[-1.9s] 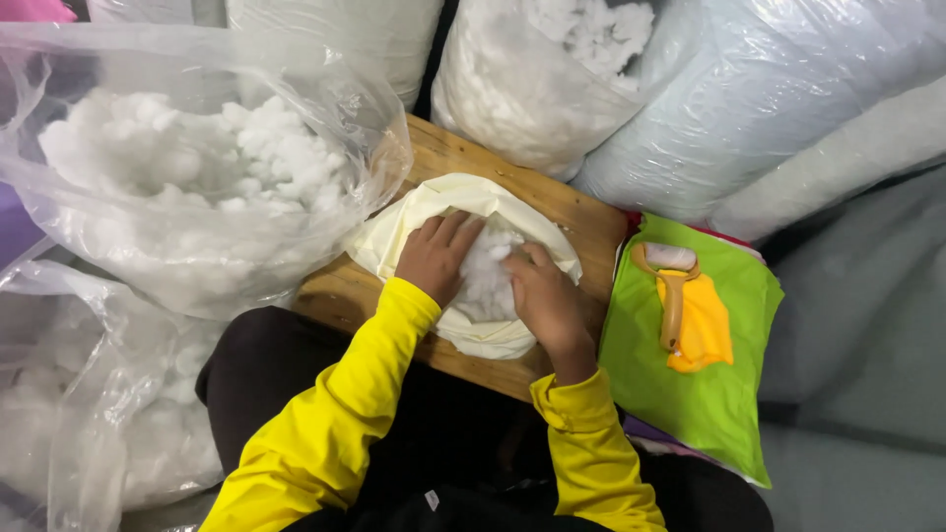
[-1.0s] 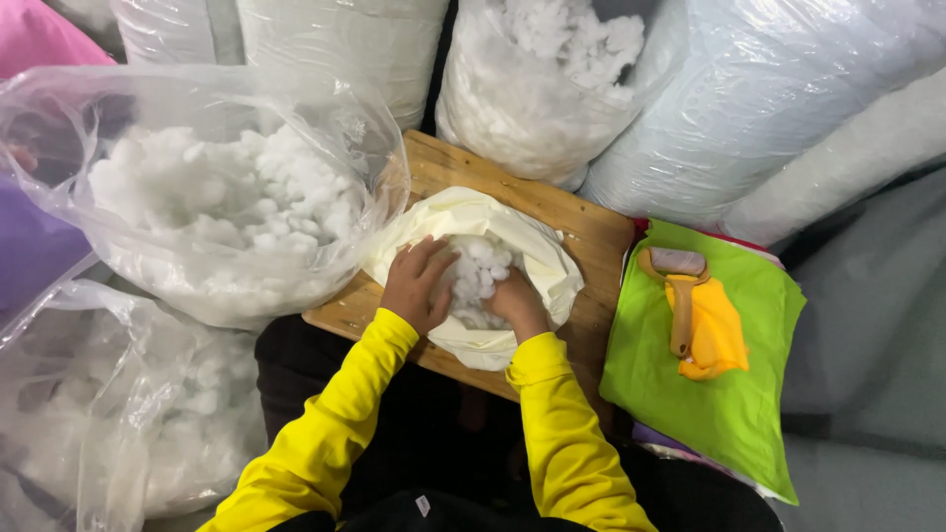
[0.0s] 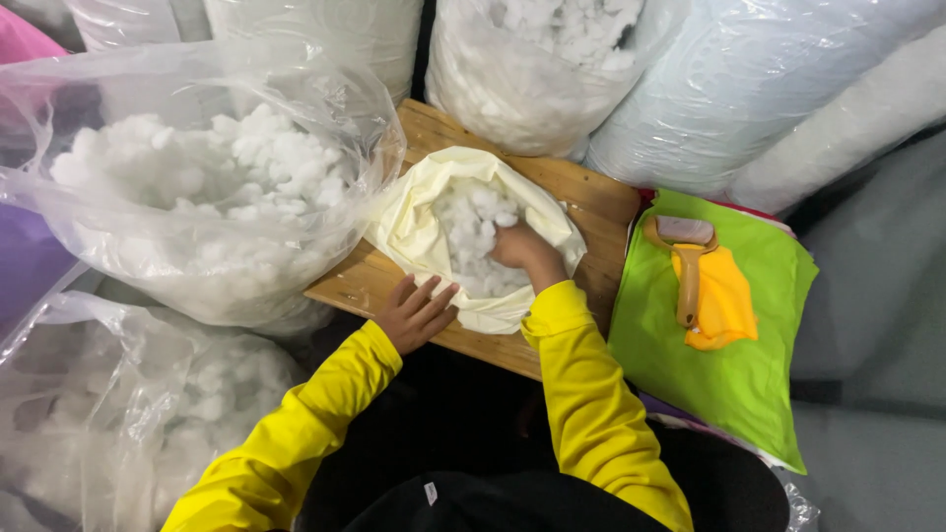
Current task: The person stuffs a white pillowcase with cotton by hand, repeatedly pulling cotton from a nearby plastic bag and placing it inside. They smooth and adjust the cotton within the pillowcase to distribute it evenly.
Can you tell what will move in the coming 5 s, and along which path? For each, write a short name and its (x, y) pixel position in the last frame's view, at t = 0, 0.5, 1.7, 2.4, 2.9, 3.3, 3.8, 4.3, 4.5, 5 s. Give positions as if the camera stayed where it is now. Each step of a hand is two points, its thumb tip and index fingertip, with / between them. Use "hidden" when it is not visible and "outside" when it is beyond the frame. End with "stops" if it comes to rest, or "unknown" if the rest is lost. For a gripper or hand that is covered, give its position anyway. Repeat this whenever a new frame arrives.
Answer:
cream pillowcase: (476, 239) (481, 247) (463, 279) (474, 272) (510, 248) (517, 243) (516, 239) (517, 240) (511, 247) (504, 281)
left hand: (451, 318)/(455, 307) (449, 325)/(457, 313) (443, 356)/(447, 346) (412, 208)/(418, 195) (463, 144)/(409, 100) (435, 117)/(437, 111) (426, 102)/(431, 103) (461, 156)/(449, 154) (412, 183)/(402, 161) (446, 286)/(436, 226)
right hand: (488, 244)/(493, 233) (456, 265)/(464, 253) (499, 318)/(487, 308) (472, 311)/(477, 275) (498, 252)/(511, 234) (512, 254)/(521, 241) (517, 249)/(517, 235) (518, 250)/(515, 233) (517, 247)/(520, 225) (502, 246)/(504, 248)

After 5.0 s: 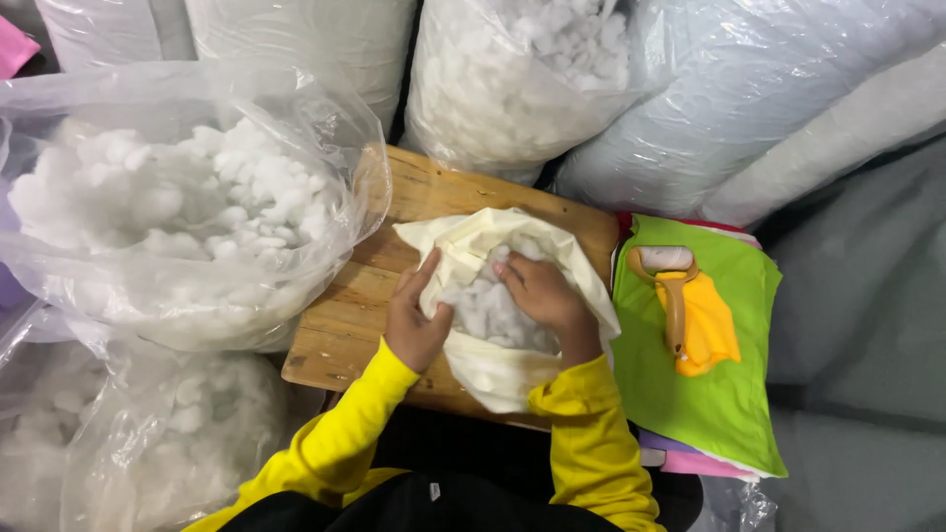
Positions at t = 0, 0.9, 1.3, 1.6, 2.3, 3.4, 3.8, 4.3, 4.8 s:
cream pillowcase: (506, 304) (471, 321) (475, 311) (466, 320) (463, 336) (434, 296) (449, 293) stops
left hand: (447, 308)/(438, 249) (462, 339)/(463, 300) (430, 266)/(452, 254) (438, 302)/(453, 250) (452, 357)/(464, 306) (427, 321)/(434, 268) (184, 242)/(127, 162) (232, 306)/(227, 270) (231, 331)/(197, 230)
right hand: (503, 268)/(504, 269) (492, 344)/(491, 296) (534, 304)/(519, 265) (500, 301)/(491, 276) (497, 366)/(486, 321) (496, 349)/(486, 322) (444, 387)/(448, 319) (279, 312)/(244, 250) (274, 277)/(271, 264)

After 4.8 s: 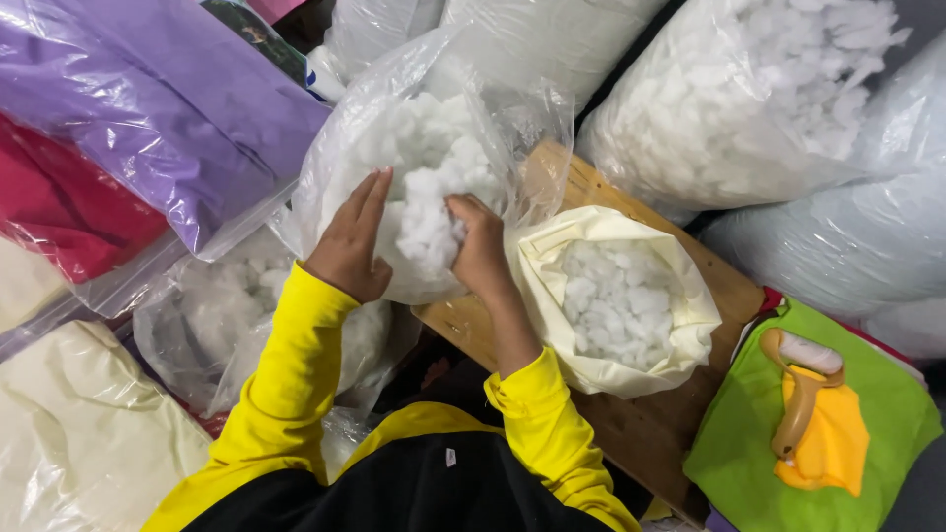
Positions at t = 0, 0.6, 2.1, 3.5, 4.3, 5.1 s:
cream pillowcase: (612, 301) (612, 301) (612, 301) (612, 301) (637, 346) (612, 349)
handful of white cotton: (435, 214) (629, 280) (620, 302) hidden hidden hidden
left hand: (382, 267)/(391, 172) (632, 309)/(635, 267) (577, 296)/(621, 264) (530, 304)/(519, 273) (566, 315)/(569, 255) (566, 370)/(594, 302)
right hand: (430, 232)/(432, 220) (602, 305)/(620, 297) (655, 335)/(659, 313) (724, 366)/(727, 353) (759, 388)/(761, 373) (597, 364)/(586, 339)

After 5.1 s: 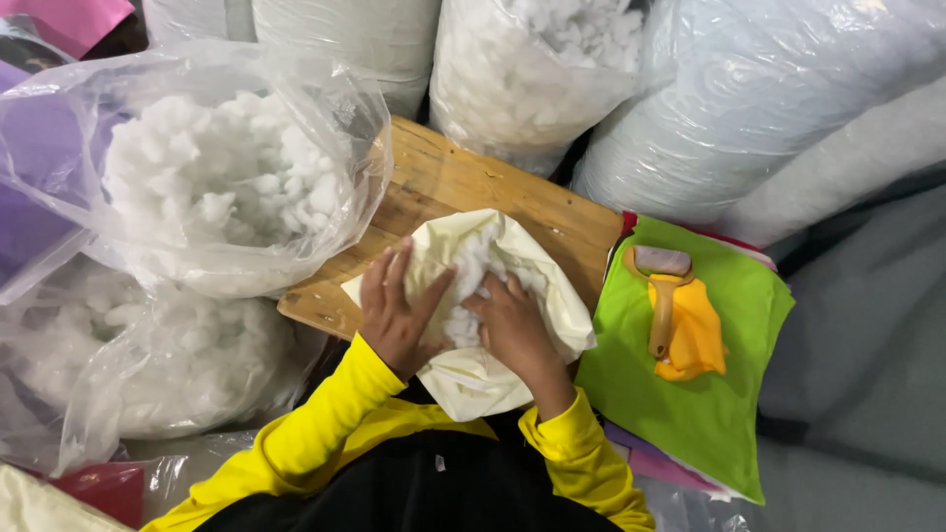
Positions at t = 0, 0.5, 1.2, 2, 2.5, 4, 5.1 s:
cream pillowcase: (480, 310) (483, 327) (463, 314) (477, 291) (462, 307) (462, 309) (451, 303)
left hand: (451, 343)/(452, 271) (458, 302)/(467, 289) (461, 305)/(470, 284) (457, 320)/(483, 252) (457, 307)/(451, 281) (467, 293)/(472, 273) (392, 293)/(393, 271)
right hand: (484, 329)/(470, 309) (516, 339)/(497, 309) (497, 338)/(489, 312) (523, 315)/(540, 266) (526, 318)/(527, 308) (497, 297)/(499, 268) (490, 313)/(486, 304)

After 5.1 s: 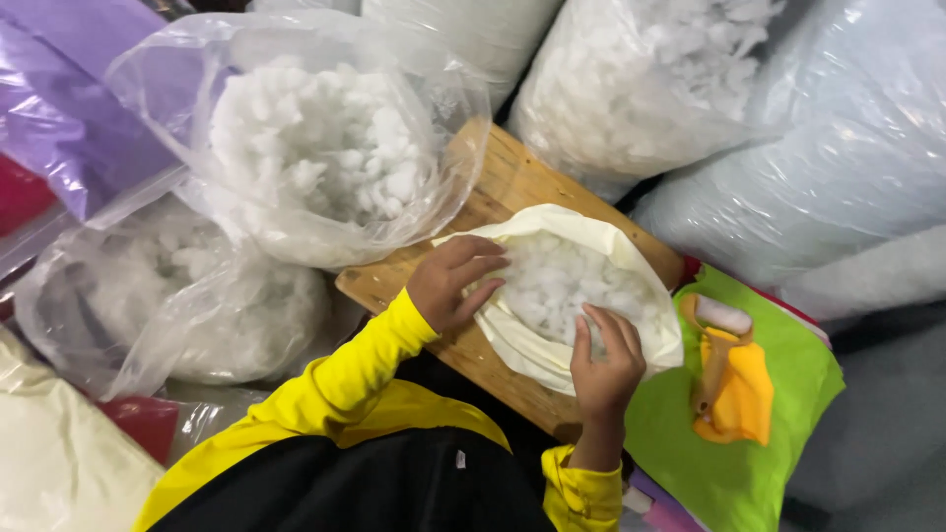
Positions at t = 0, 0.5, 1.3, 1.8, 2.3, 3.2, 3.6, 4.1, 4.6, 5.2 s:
cream pillowcase: (562, 299) (600, 306) stops
handful of white cotton: hidden hidden (438, 212) (461, 182) (640, 239) (626, 288) (594, 315) (624, 306) (629, 307) (617, 311)
left hand: (499, 277)/(504, 257) (335, 185)/(286, 72) (437, 261)/(440, 213) (407, 223)/(424, 188) (372, 201)/(359, 124) (581, 272)/(608, 252) (572, 314)/(603, 282) (613, 312)/(619, 303) (605, 328)/(607, 310) (584, 336)/(626, 285)
right hand: (581, 318)/(582, 307) (418, 317)/(410, 306) (426, 223)/(438, 193) (440, 205)/(460, 178) (594, 258)/(633, 237) (657, 316)/(688, 295) (607, 317)/(617, 297) (626, 311)/(634, 321) (630, 314)/(655, 291) (613, 335)/(622, 314)

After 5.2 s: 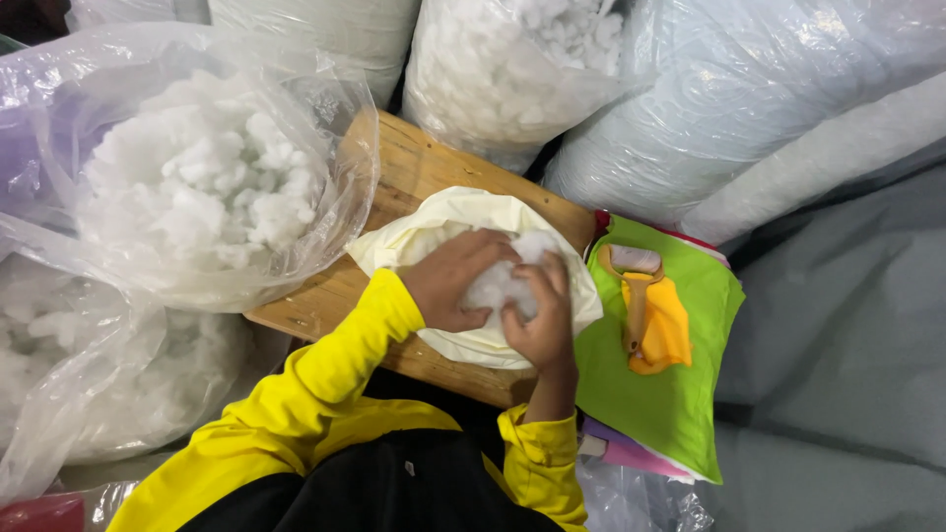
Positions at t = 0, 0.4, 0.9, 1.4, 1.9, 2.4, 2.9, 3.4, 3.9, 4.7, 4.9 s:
cream pillowcase: (479, 276) (478, 265) (479, 268) (488, 273) (511, 256) (501, 284) (478, 309) (457, 296) stops
handful of white cotton: hidden hidden hidden hidden hidden hidden hidden hidden (243, 231) (412, 216) (444, 251)
left hand: (485, 308)/(512, 250) (499, 254)/(485, 200) (499, 284)/(500, 261) (425, 253)/(405, 224) (394, 222)/(379, 188) (394, 257)/(390, 214) (403, 284)/(385, 237) (180, 223)/(129, 191) (190, 228)/(169, 200) (284, 228)/(290, 163) (443, 287)/(405, 177)
right hand: (513, 300)/(516, 278) (549, 275)/(557, 263) (547, 267)/(549, 260) (615, 304)/(619, 294) (642, 301)/(648, 296) (616, 314)/(622, 314) (578, 351)/(586, 354) (233, 255)/(230, 218) (255, 268)/(245, 245) (368, 227)/(382, 196) (428, 251)/(448, 217)

